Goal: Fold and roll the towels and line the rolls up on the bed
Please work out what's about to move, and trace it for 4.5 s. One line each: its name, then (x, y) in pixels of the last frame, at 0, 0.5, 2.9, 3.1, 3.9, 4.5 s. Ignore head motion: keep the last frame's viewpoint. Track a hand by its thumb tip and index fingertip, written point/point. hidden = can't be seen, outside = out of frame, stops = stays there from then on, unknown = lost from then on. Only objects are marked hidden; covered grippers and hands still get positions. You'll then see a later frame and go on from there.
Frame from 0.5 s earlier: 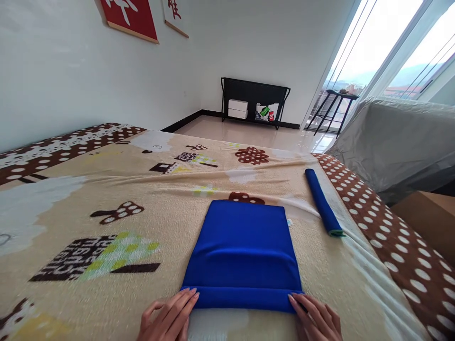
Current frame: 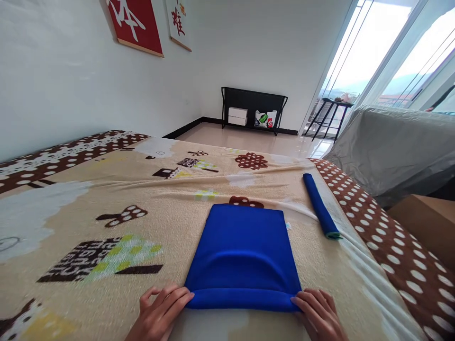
blue towel: (245, 257) (243, 270) (243, 283) (242, 276) (243, 272) (242, 272)
left hand: (170, 306)/(194, 297) (188, 310)/(200, 294) unknown
right hand: (301, 309)/(293, 301) (296, 311)/(283, 298) (308, 323)/(293, 314) unknown

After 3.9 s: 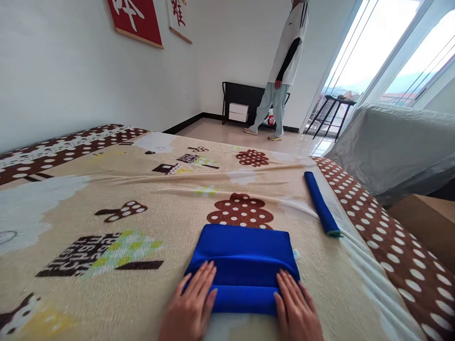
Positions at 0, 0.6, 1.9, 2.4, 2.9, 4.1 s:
blue towel: (244, 269) (243, 270) (242, 279) (242, 277) (242, 277) (244, 294)
left hand: (216, 293)/(222, 270) (206, 282)/(208, 259) (228, 304)/(235, 281) (231, 297)/(236, 272) (229, 278)/(234, 256) (191, 306)/(208, 291)
right hand: (272, 299)/(274, 276) (277, 287)/(281, 265) (259, 307)/(259, 282) (260, 295)/(260, 273) (261, 280)/(261, 261) (296, 315)/(282, 297)

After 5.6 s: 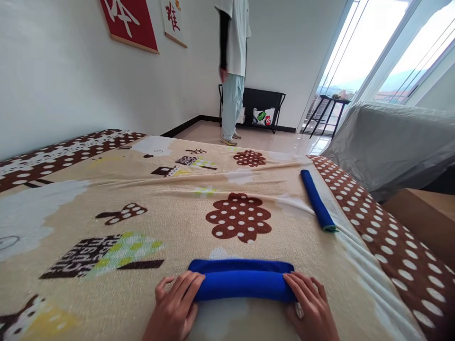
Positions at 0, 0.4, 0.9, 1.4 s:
blue towel: (242, 281) (243, 281) (243, 276) (247, 274)
left hand: (187, 298)/(206, 278) (206, 281)/(222, 268) (213, 285)/(223, 264) (209, 284)/(214, 264)
right hand: (299, 302)/(284, 279) (282, 291)/(269, 268) (273, 288)/(268, 264) (286, 282)/(277, 260)

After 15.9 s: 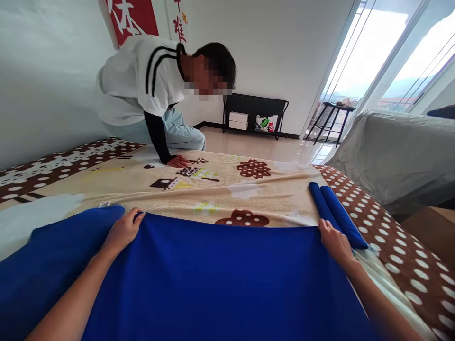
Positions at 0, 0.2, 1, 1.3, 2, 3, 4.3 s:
blue towel: (229, 281) (228, 282) (225, 296) (221, 296) (220, 297) (218, 309) (217, 296)
left hand: (149, 217)/(145, 214) (151, 219)/(147, 216) (206, 240)/(208, 225) (169, 230)/(165, 218) (147, 236)/(142, 227) (204, 329)/(210, 291) (241, 228)/(238, 220)
right hand: (325, 232)/(320, 230) (319, 233)/(314, 230) (282, 247)/(281, 233) (304, 244)/(305, 230) (323, 252)/(322, 238) (279, 336)/(276, 300) unknown

